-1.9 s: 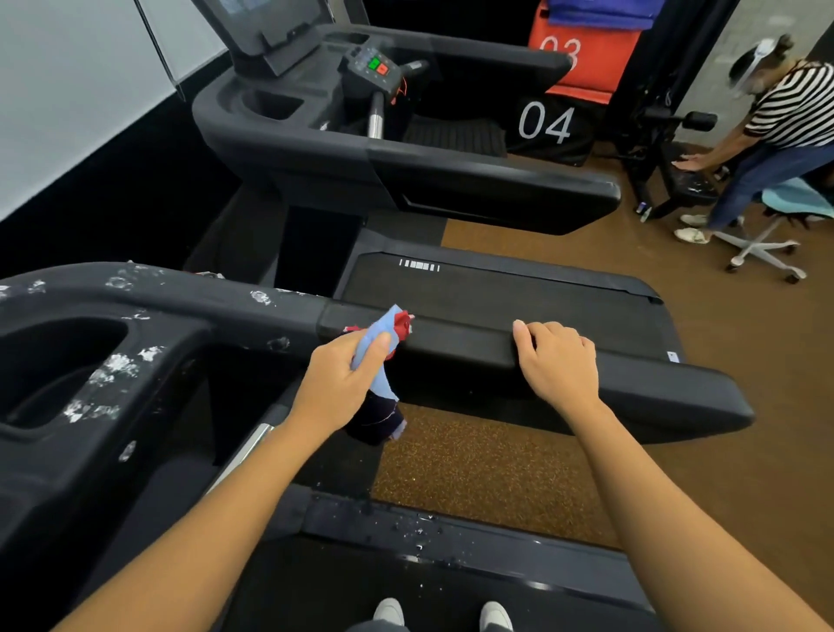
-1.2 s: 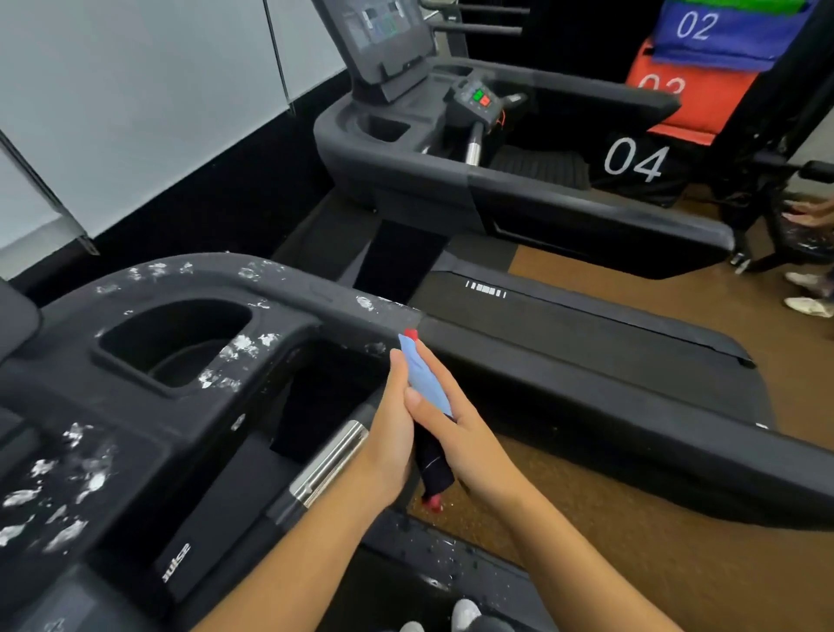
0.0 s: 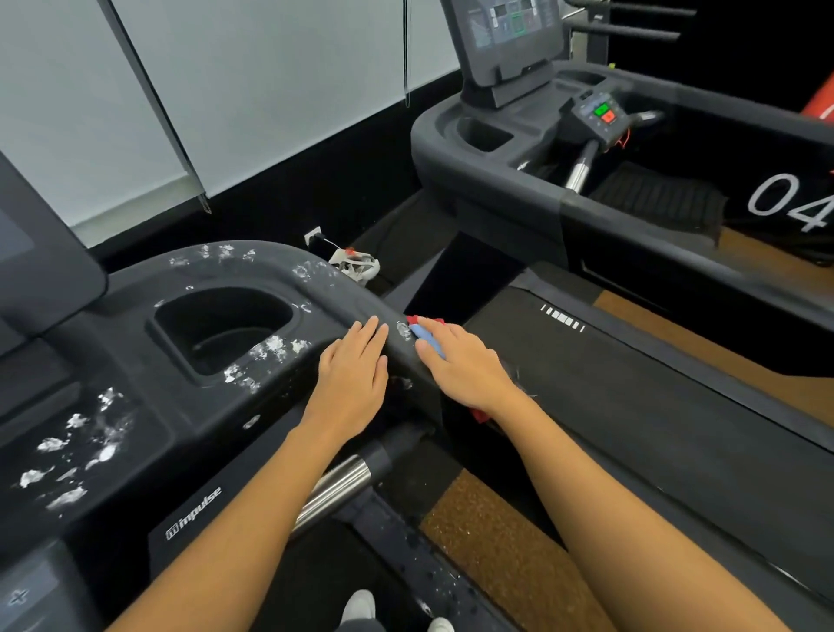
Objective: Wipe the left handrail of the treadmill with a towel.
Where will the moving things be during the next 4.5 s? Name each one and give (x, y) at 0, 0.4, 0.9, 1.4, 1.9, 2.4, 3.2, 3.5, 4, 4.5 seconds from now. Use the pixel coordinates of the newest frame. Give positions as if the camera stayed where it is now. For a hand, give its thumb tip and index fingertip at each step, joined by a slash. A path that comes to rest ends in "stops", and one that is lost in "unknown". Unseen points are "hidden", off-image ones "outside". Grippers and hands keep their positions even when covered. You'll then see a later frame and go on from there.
multicolored patchwork towel: (437, 345) (434, 346) (423, 337) (434, 343) (461, 351) (484, 365) (414, 385) (405, 386) (409, 357) (381, 325)
left hand: (386, 354)/(382, 325) (375, 359)/(381, 328) (369, 361)/(382, 327) (371, 355)/(383, 321) (372, 360)/(381, 322) (373, 357)/(382, 323) (424, 387)/(406, 338) (414, 382)/(397, 330) (433, 379)/(395, 335) (402, 334)/(372, 310)
right hand: (419, 337)/(417, 313) (430, 361)/(422, 336) (418, 343)/(409, 322) (431, 350)/(419, 331) (454, 338)/(437, 330) (479, 350)/(464, 347) (436, 344)/(409, 328) (445, 340)/(390, 340) (488, 316)/(473, 318) (463, 341)/(472, 380)

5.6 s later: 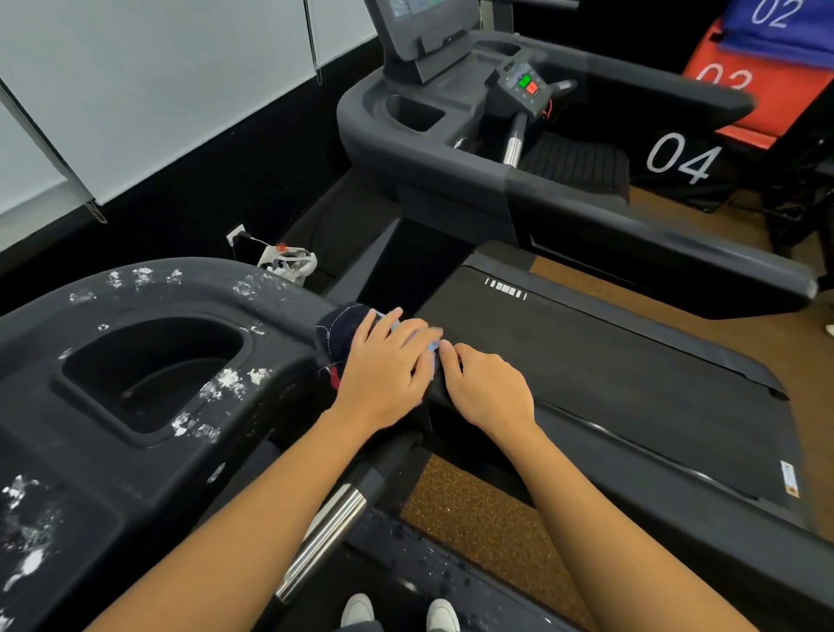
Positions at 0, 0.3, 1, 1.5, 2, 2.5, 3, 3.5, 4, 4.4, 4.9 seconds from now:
multicolored patchwork towel: (365, 341) (369, 335) (346, 331) (348, 337) (315, 321) (346, 350) (355, 361) (365, 369) (361, 374) (384, 406) (339, 409)
left hand: (423, 346)/(434, 331) (416, 323)/(390, 343) (387, 323)/(386, 332) (393, 343)/(395, 332) (359, 306)/(362, 319) (392, 355)/(392, 339) (392, 377)/(403, 358) (393, 354)/(393, 353) (388, 356)/(391, 358) (401, 395)/(409, 395) (392, 418)/(337, 368)
right hand: (445, 340)/(452, 367) (443, 339)/(452, 370) (447, 340)/(455, 375) (443, 339)/(453, 376) (445, 342)/(455, 378) (445, 341)/(457, 379) (445, 341)/(454, 380) (444, 344)/(455, 382) (447, 349)/(456, 371) (453, 336)/(440, 339) (346, 390)/(323, 359)

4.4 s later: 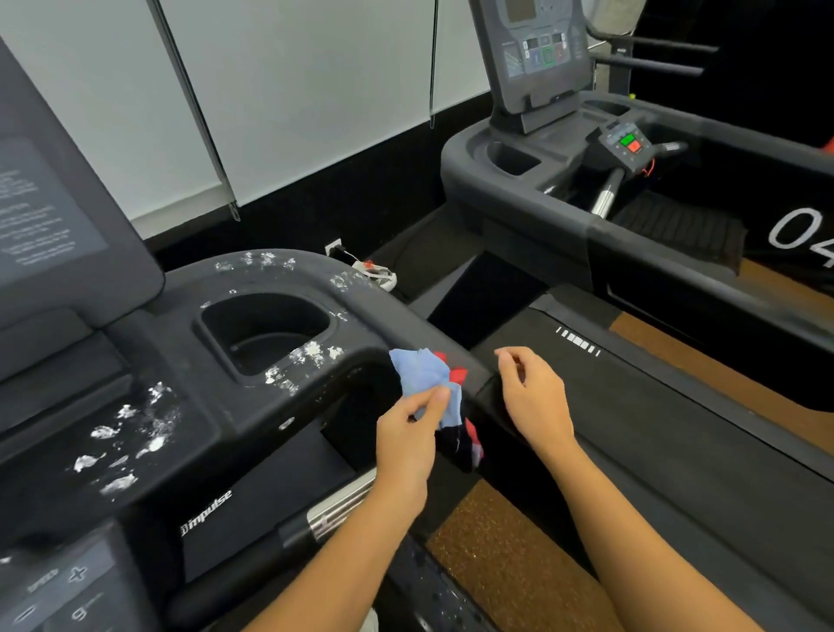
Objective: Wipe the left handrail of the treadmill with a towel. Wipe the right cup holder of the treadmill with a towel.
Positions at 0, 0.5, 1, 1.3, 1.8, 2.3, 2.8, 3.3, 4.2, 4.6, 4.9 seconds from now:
multicolored patchwork towel: (433, 397) (396, 382) (345, 364) (357, 288) (332, 276) (335, 277) (374, 312) (367, 318) (362, 307) (361, 304) (335, 306)
left hand: (449, 391)/(456, 393) (438, 402)/(402, 348) (329, 344)/(332, 306) (260, 356)/(263, 333) (257, 356)/(249, 344) (255, 359)/(254, 349) (260, 361)/(257, 353) (261, 362)/(258, 356) (257, 365)/(256, 356) (254, 361)/(256, 355) (241, 357)/(242, 342)
right hand: (507, 353)/(494, 355) (406, 365)/(392, 339) (333, 328)/(320, 312) (347, 289)/(353, 264) (327, 279)/(326, 268) (333, 279)/(321, 267) (349, 328)/(350, 320) (341, 329)/(336, 319) (335, 317)/(337, 304) (335, 314)/(332, 297) (332, 311)/(329, 297)

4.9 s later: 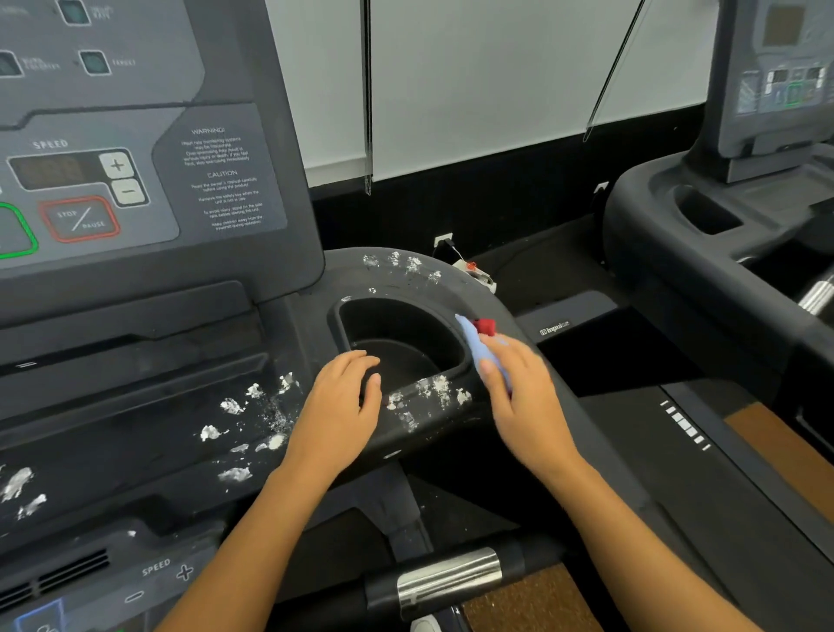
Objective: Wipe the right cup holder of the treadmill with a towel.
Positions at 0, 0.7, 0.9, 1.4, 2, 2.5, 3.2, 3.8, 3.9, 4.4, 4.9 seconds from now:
multicolored patchwork towel: (486, 352) (475, 394) (447, 405) (467, 424) (431, 410) (453, 484) (431, 441) (413, 388) (402, 390) (414, 388) (421, 422)
left hand: (374, 374)/(377, 354) (351, 370)/(368, 344) (349, 369)/(368, 345) (376, 363)/(390, 348) (419, 412)/(417, 371) (402, 510)/(425, 492) (402, 434)/(401, 418) (357, 384)/(377, 373) (352, 382)/(373, 373) (350, 380)/(366, 364) (351, 382)/(368, 365)
right hand: (485, 359)/(480, 337) (457, 403)/(458, 385) (423, 416)/(424, 395) (489, 379)/(448, 389) (471, 415)/(456, 363) (485, 452)/(468, 461) (432, 439)/(438, 405) (396, 391)/(396, 363) (387, 401)/(374, 374) (387, 397)/(377, 381) (379, 438)/(364, 417)

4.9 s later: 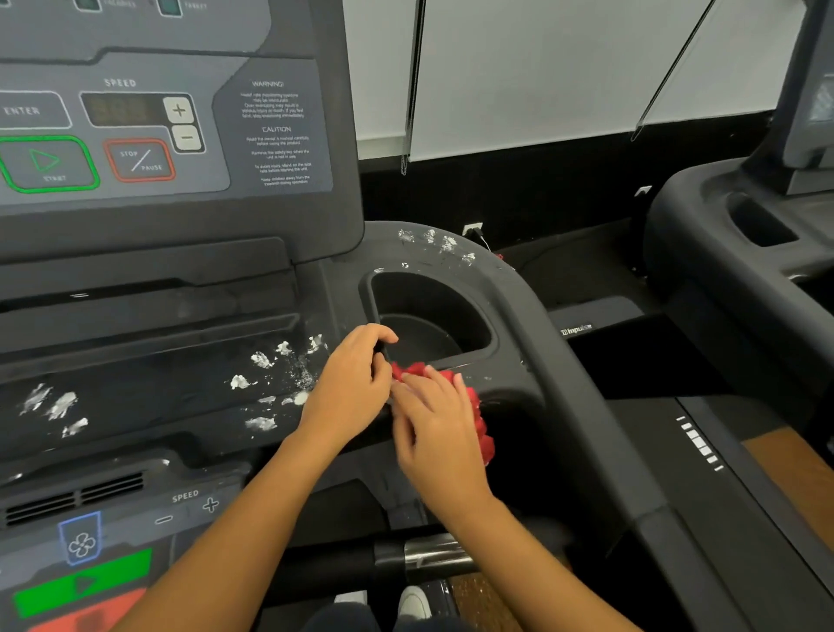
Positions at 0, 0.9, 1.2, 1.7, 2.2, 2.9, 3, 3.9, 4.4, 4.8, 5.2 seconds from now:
multicolored patchwork towel: (443, 397) (472, 400) (498, 395) (512, 391) (492, 400) (474, 351) (462, 358) (450, 398) (352, 423) (429, 382) (464, 297)
left hand: (378, 351)/(397, 337) (376, 352)/(395, 337) (376, 352)/(396, 337) (374, 352)/(396, 338) (369, 350)/(393, 335) (502, 362)/(492, 288) (482, 349)/(494, 290) (423, 426)/(481, 402) (333, 442)/(385, 428) (423, 410)/(441, 374) (472, 279)/(464, 242)
right hand: (401, 408)/(387, 386) (430, 395)/(425, 375) (462, 396)/(464, 366) (479, 381)/(470, 360) (460, 399)/(446, 373) (514, 310)/(467, 308) (530, 297)/(474, 305) (518, 310)/(515, 300) (519, 312)/(518, 301) (513, 311)/(513, 302) (498, 299)/(502, 285)

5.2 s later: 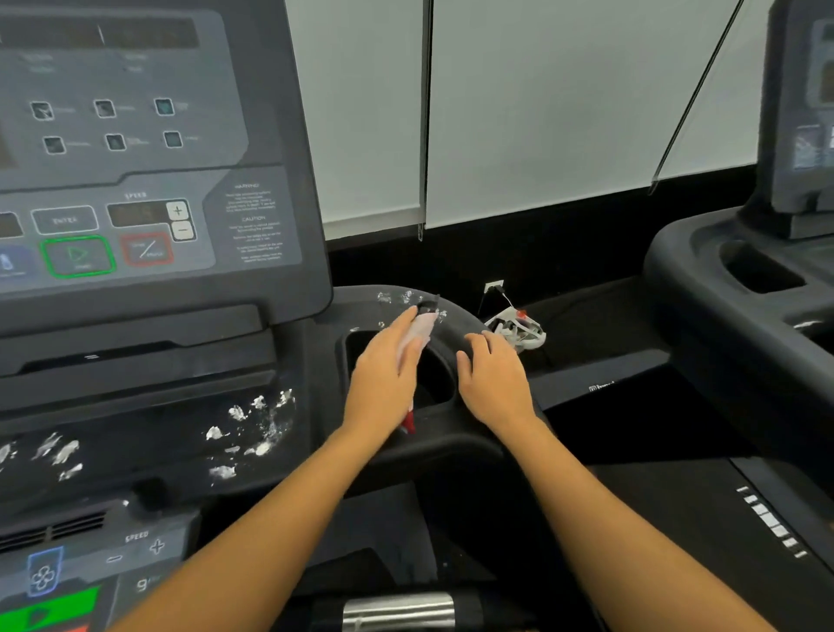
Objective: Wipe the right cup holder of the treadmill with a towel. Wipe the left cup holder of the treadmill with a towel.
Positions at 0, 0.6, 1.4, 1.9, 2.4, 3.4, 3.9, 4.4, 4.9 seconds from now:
multicolored patchwork towel: (413, 352) (412, 306) (444, 323) (409, 301) (397, 297) (417, 346) (397, 378) (409, 317) (363, 312)
left hand: (417, 334)/(413, 301) (433, 303)/(444, 284) (473, 318)/(479, 304) (430, 296)/(427, 282) (415, 291)/(412, 279) (399, 299)/(398, 292) (381, 366)/(394, 351) (387, 366)/(401, 316) (353, 351)/(334, 308)
right hand: (462, 353)/(469, 340) (473, 335)/(471, 331) (498, 324)/(493, 317) (467, 351)/(485, 328) (467, 347)/(484, 322) (417, 319)/(414, 315) (416, 373)/(411, 355) (397, 310)/(405, 300) (372, 317)/(358, 305)

